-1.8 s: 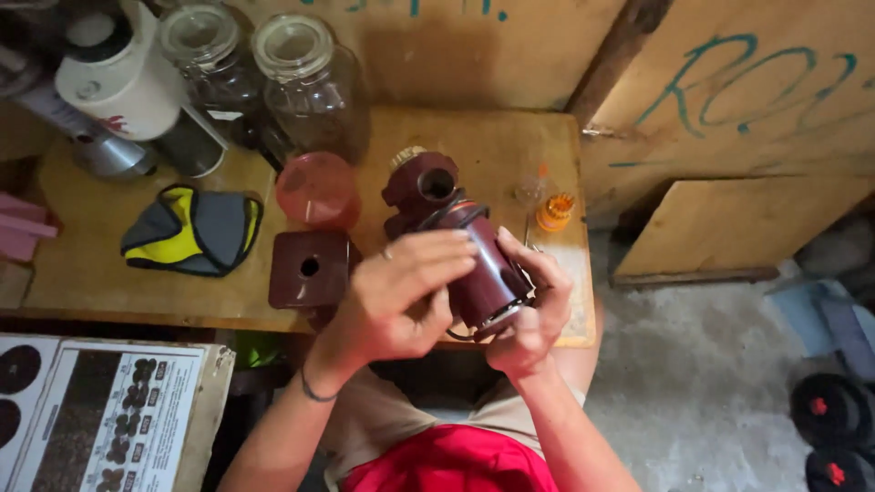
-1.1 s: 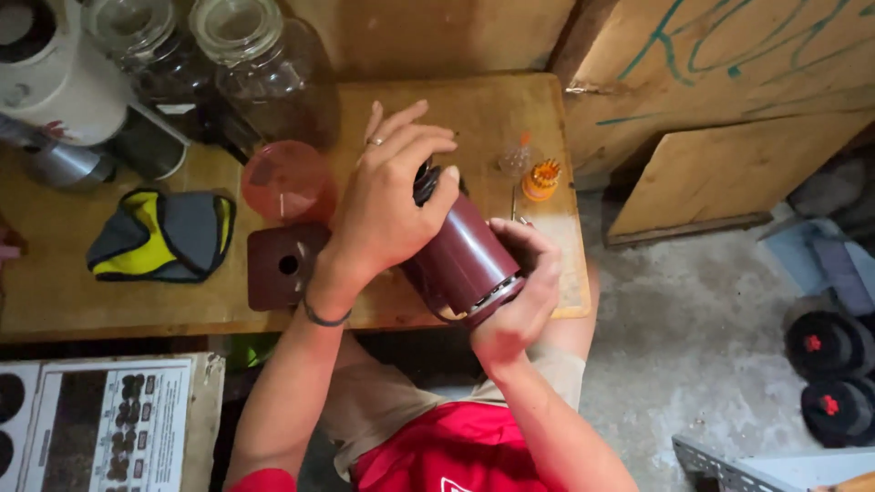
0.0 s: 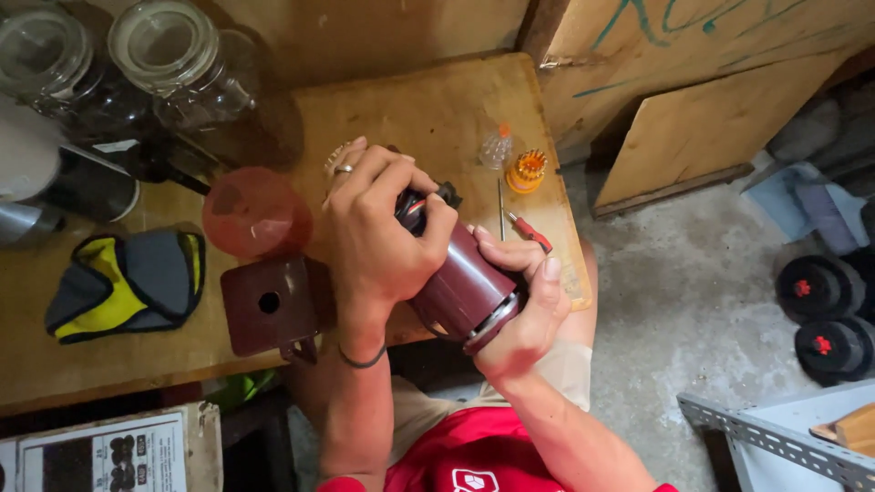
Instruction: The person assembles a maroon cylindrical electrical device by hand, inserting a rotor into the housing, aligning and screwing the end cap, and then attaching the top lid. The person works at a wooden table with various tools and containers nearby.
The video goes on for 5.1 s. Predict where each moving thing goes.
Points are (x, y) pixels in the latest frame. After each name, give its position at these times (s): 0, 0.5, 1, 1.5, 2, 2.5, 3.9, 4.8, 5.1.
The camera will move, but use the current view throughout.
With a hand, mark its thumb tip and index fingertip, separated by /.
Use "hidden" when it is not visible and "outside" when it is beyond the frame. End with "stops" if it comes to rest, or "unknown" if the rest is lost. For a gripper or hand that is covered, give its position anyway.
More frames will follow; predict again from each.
maroon electric grinder body: (447, 273) (452, 280) (453, 302) (457, 302) (457, 301) (456, 305) (450, 295) (455, 295) (458, 294)
round maroon end cap: (494, 324) (500, 329) (502, 347) (505, 361) (508, 358) (507, 362) (506, 338) (508, 339) (511, 332)
left hand: (435, 195)/(429, 197) (432, 197)/(434, 201) (446, 353)/(512, 287) (485, 289)/(500, 278) (490, 294)/(497, 276) (485, 290)/(498, 281) (481, 296)/(497, 274) stops
right hand: (558, 266)/(484, 247) (566, 284)/(491, 247) (467, 349)/(534, 317) (472, 367)/(536, 333) (475, 367)/(531, 329) (476, 373)/(530, 331) (485, 365)/(543, 320) (505, 358)/(527, 336) (487, 356)/(551, 304)

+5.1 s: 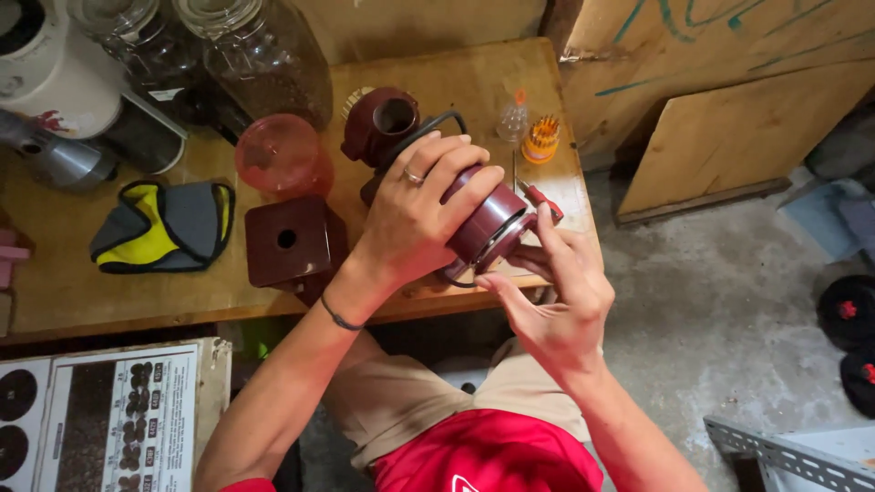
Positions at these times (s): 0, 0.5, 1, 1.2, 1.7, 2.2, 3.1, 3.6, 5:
right hand: (482, 272)/(545, 210) (474, 281)/(545, 199) (478, 276)/(546, 213) (479, 277)/(539, 212) (499, 248)/(526, 229) (520, 216)/(505, 252) (473, 267)/(533, 195) (479, 252)/(536, 191) (476, 256)/(537, 188)

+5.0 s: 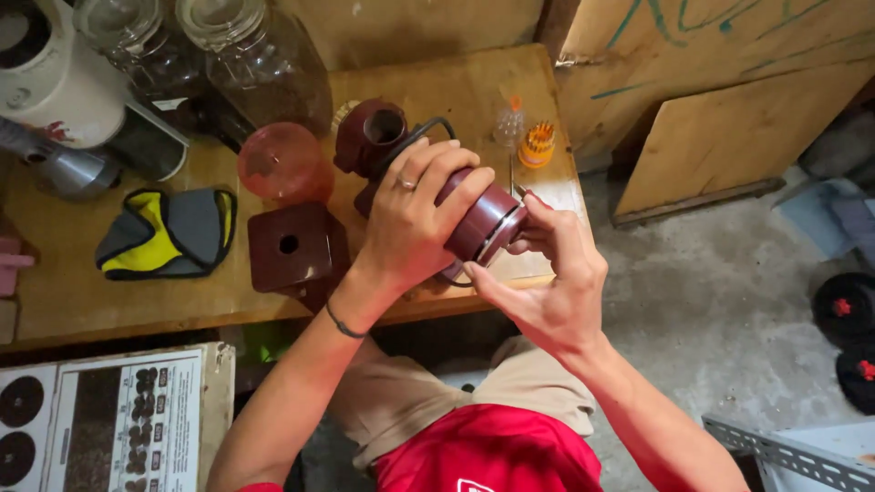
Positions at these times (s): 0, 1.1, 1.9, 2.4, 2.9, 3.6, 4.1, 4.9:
maroon electric grinder body: (450, 200) (452, 206) (454, 203) (456, 207) (452, 209) (460, 176) stops
round maroon end cap: (503, 238) (504, 245) (506, 244) (497, 253) (493, 259) (521, 214) (522, 206) (526, 207)
left hand: (480, 196)/(491, 170) (493, 266)/(487, 173) (486, 202)/(498, 174) (491, 217)/(492, 185) (492, 221)/(492, 188) (486, 174)/(499, 152) (478, 159)/(494, 148) (486, 169)/(504, 145)
right hand: (473, 262)/(531, 195) (448, 250)/(529, 195) (552, 241)/(556, 184) (644, 136)/(578, 65) (469, 296)/(514, 223) (490, 253)/(540, 176) (506, 223)/(529, 195) (501, 224)/(536, 185)

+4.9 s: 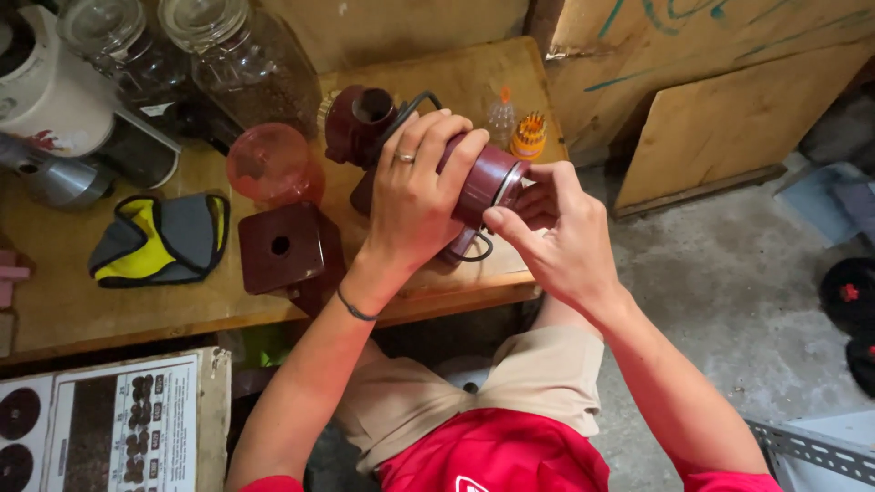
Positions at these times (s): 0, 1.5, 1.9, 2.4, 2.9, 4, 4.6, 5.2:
left hand: (468, 158)/(485, 132) (476, 157)/(484, 131) (478, 156)/(486, 130) (479, 159)/(490, 131) (497, 173)/(488, 134) (469, 161)/(483, 136) (476, 155)/(488, 133) (483, 158)/(492, 136)
right hand: (486, 214)/(520, 173) (477, 225)/(527, 153) (477, 227)/(528, 158) (484, 231)/(533, 165) (481, 229)/(530, 157) (484, 236)/(522, 167) (522, 179)/(512, 211) (495, 254)/(503, 177)

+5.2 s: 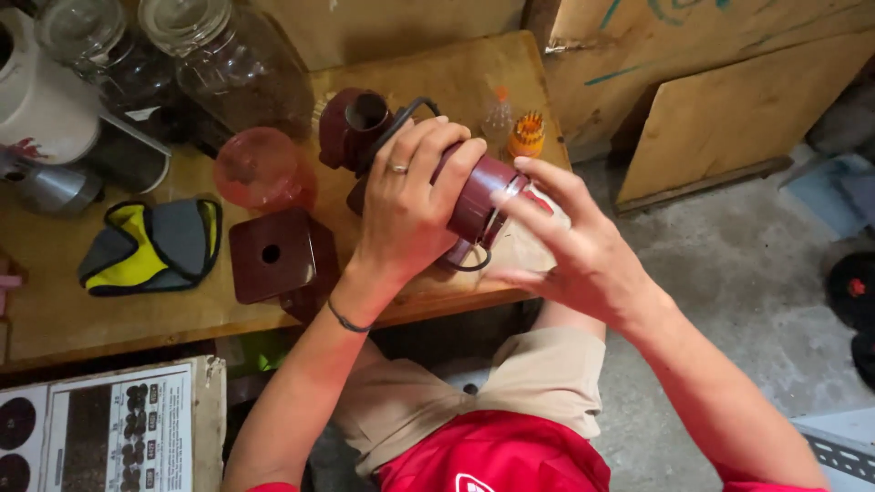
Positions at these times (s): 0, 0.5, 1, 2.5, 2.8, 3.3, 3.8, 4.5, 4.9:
maroon electric grinder body: (442, 176) (436, 176) (437, 178) (428, 191) (428, 193) (430, 193) (437, 194) stops
round maroon end cap: (507, 212) (500, 212) (502, 211) (483, 236) (484, 239) (487, 252) stops
left hand: (473, 165)/(483, 142) (464, 169)/(477, 142) (469, 171)/(479, 142) (453, 182)/(464, 158) (449, 180)/(464, 159) (457, 185)/(466, 162) (469, 191)/(473, 166) (468, 203)/(474, 166) (470, 204)/(473, 169)
right hand: (487, 264)/(494, 188) (479, 246)/(521, 159) (472, 251)/(519, 160) (450, 256)/(505, 198) (455, 257)/(508, 203) (461, 269)/(509, 218) (457, 270)/(520, 215) (445, 284)/(524, 213) (446, 281)/(523, 211)

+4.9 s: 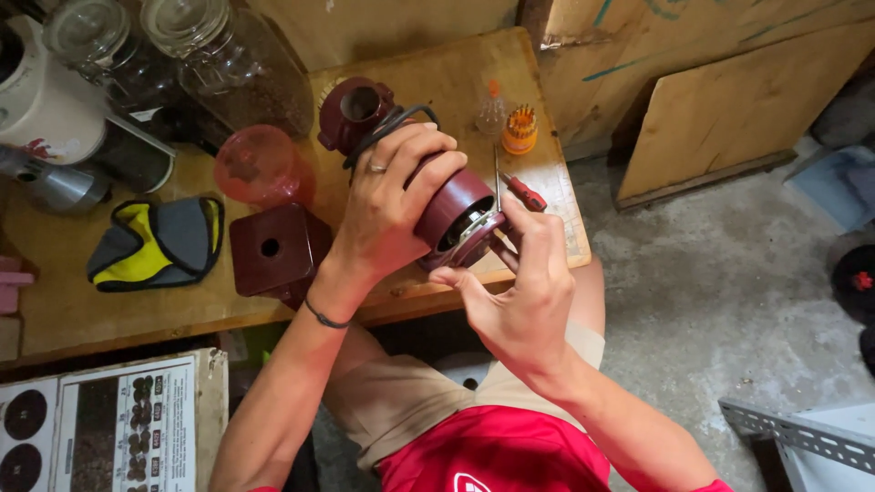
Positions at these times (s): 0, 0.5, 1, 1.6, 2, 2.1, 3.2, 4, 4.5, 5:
maroon electric grinder body: (424, 186) (423, 186) (421, 186) (417, 183) (404, 176) (402, 180) (387, 185) (418, 180) (412, 184) (408, 186)
round maroon end cap: (469, 243) (466, 241) (467, 239) (466, 233) (464, 231) (464, 236) (490, 193) (523, 190) (518, 193) (506, 190)
left hand: (457, 193)/(459, 159) (455, 195)/(459, 160) (453, 185)/(461, 161) (459, 197)/(458, 161) (281, 153)/(264, 105) (286, 124)/(241, 66) (321, 179)/(283, 131) (349, 202)/(337, 180) (412, 212)/(358, 172) (364, 216)/(334, 201)
right hand: (434, 267)/(507, 198) (434, 261)/(504, 197) (436, 266)/(507, 207) (429, 263)/(500, 203) (418, 262)/(494, 188) (421, 253)/(486, 187) (461, 237)/(478, 141) (514, 209)/(500, 206) (473, 232)/(484, 241) (409, 127)/(371, 119)

